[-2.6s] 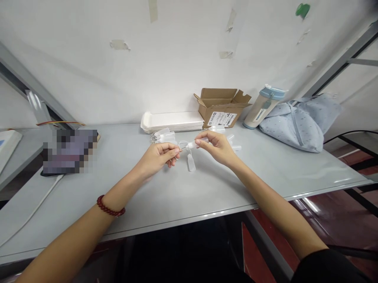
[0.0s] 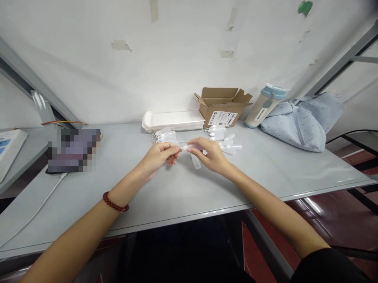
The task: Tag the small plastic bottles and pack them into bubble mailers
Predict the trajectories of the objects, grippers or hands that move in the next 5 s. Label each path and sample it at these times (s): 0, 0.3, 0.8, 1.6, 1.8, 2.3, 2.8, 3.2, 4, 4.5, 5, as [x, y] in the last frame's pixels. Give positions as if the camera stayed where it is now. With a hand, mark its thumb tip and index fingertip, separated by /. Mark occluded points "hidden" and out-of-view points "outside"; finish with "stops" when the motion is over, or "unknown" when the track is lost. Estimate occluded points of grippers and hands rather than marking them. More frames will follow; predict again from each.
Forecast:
small translucent plastic bottle with white cap: [190, 148] [171, 139] [172, 149] [174, 149] [174, 149] hidden hidden hidden hidden hidden hidden
small translucent plastic bottle with white cap: hidden hidden [196, 144] [200, 143] [197, 142] [191, 146] [190, 147] [191, 148] [190, 148] [189, 153] [189, 155]
left hand: [180, 147]/[180, 154] [164, 139]/[160, 146] [164, 148]/[160, 154] [165, 139]/[164, 148] [170, 141]/[169, 149] [175, 145]/[174, 150] [178, 150]/[178, 149] [179, 148]/[178, 149] [179, 149]/[178, 151] [181, 154]/[179, 155] [182, 157]/[181, 159]
right hand: [189, 148]/[187, 145] [187, 151]/[184, 141] [193, 147]/[190, 147] [199, 146]/[194, 147] [195, 144]/[195, 144] [192, 145]/[192, 145] [191, 146]/[191, 146] [191, 147]/[191, 146] [190, 149]/[190, 148] [187, 152]/[188, 152] [186, 154]/[187, 153]

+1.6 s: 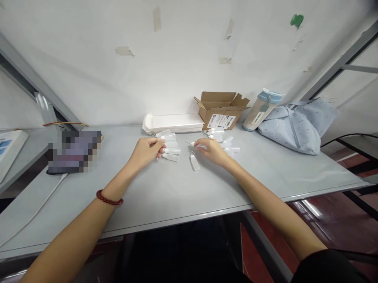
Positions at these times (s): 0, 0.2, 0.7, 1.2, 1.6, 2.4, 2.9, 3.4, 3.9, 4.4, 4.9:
small translucent plastic bottle with white cap: [200, 145] [196, 143] [191, 148] [190, 149] [190, 150] [190, 150] [189, 155] [189, 156] [191, 147] [188, 147] [188, 151]
left hand: [165, 140]/[164, 150] [170, 143]/[169, 150] [175, 147]/[174, 152] [178, 151]/[178, 151] [179, 150]/[178, 151] [179, 150]/[178, 152] [181, 156]/[179, 157] [181, 158]/[180, 160] [172, 143]/[171, 151] [178, 147]/[179, 154] [180, 151]/[179, 159]
right hand: [198, 148]/[193, 148] [195, 146]/[194, 146] [191, 147]/[192, 146] [190, 148]/[191, 148] [190, 148]/[190, 148] [189, 150]/[189, 149] [187, 154]/[187, 153] [186, 156]/[187, 155] [189, 149]/[190, 146] [188, 151]/[187, 146] [190, 153]/[187, 151]

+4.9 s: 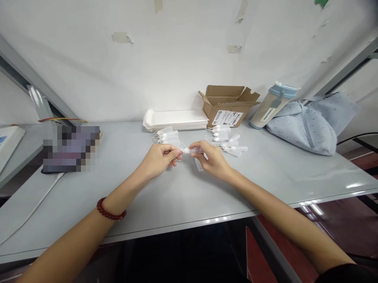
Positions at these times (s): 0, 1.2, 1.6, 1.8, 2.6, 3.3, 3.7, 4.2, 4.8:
small translucent plastic bottle with white cap: [199, 164] [199, 162] [203, 156] [202, 155] [198, 149] [195, 151] stops
small translucent plastic bottle with white cap: [192, 150] [172, 144] [172, 144] [172, 144] hidden hidden hidden hidden hidden
left hand: [183, 151]/[182, 159] [155, 134]/[155, 131] [153, 134]/[155, 130] [161, 137]/[163, 133] [180, 143]/[177, 154] [181, 144]/[182, 151] [181, 144]/[183, 151] [182, 144]/[181, 156] [185, 147]/[184, 157]
right hand: [194, 153]/[190, 150] [200, 159]/[203, 159] [200, 159]/[205, 158] [202, 157]/[203, 156] [195, 152]/[194, 147] [194, 155]/[190, 152] [194, 155]/[189, 152] [195, 153]/[191, 149] [194, 154]/[191, 152]

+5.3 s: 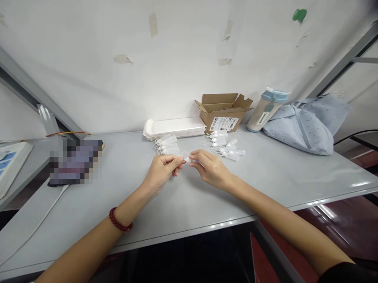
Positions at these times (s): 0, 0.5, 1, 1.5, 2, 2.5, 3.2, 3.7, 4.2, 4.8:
small translucent plastic bottle with white cap: [193, 160] [193, 157] [191, 157] [186, 152] [170, 145] [171, 145] [171, 145] hidden hidden hidden
small translucent plastic bottle with white cap: hidden hidden hidden hidden [217, 135] [223, 138] [220, 144] [206, 145] [197, 155] [195, 156]
left hand: [186, 157]/[184, 167] [181, 152]/[181, 160] [181, 152]/[179, 159] [176, 152]/[174, 158] [164, 147]/[160, 150] [158, 144]/[159, 145] [159, 145]/[160, 146] [174, 151]/[175, 151] [181, 156]/[182, 159] [184, 159]/[186, 161]
right hand: [192, 163]/[190, 162] [192, 160]/[190, 157] [189, 161]/[190, 151] [194, 154]/[192, 148] [218, 137]/[213, 134] [226, 139]/[220, 136] [216, 146]/[214, 144] [203, 147]/[198, 143] [194, 156]/[189, 153] [192, 159]/[188, 156]

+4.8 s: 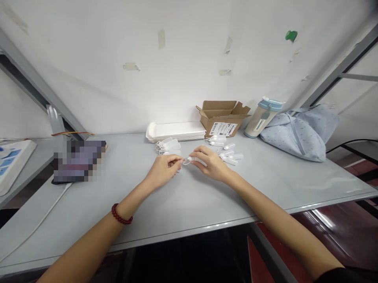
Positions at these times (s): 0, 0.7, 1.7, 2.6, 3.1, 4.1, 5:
left hand: [185, 161]/[187, 163] [185, 161]/[187, 165] [184, 163]/[188, 166] [183, 166]/[186, 174] [184, 163]/[186, 161] [181, 159]/[183, 162] [183, 156]/[181, 164]

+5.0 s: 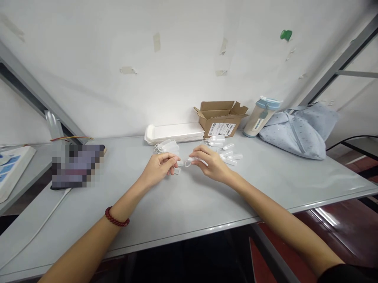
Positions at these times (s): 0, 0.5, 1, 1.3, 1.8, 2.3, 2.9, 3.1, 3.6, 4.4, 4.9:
small translucent plastic bottle with white cap: [196, 160] [179, 149] [172, 158] [174, 160] [174, 160] hidden hidden hidden hidden hidden hidden
small translucent plastic bottle with white cap: [229, 146] [228, 146] [228, 146] [230, 145] [207, 142] [194, 152] [192, 157] [191, 158] [190, 162] [195, 156] [192, 160]
left hand: [181, 158]/[180, 165] [171, 153]/[169, 158] [165, 154]/[163, 158] [163, 155]/[163, 156] [168, 157]/[167, 158] [178, 159]/[178, 161] [180, 162]/[181, 164] [180, 162]/[182, 164] [181, 168]/[182, 174] [184, 164]/[185, 166] [183, 164]/[182, 170]
right hand: [193, 161]/[188, 158] [209, 145]/[207, 143] [232, 147]/[227, 143] [234, 148]/[229, 145] [209, 143]/[206, 144] [197, 151]/[195, 155] [195, 152]/[199, 162] [195, 153]/[199, 162] [191, 157]/[193, 165] [197, 148]/[202, 160] [194, 153]/[195, 161]

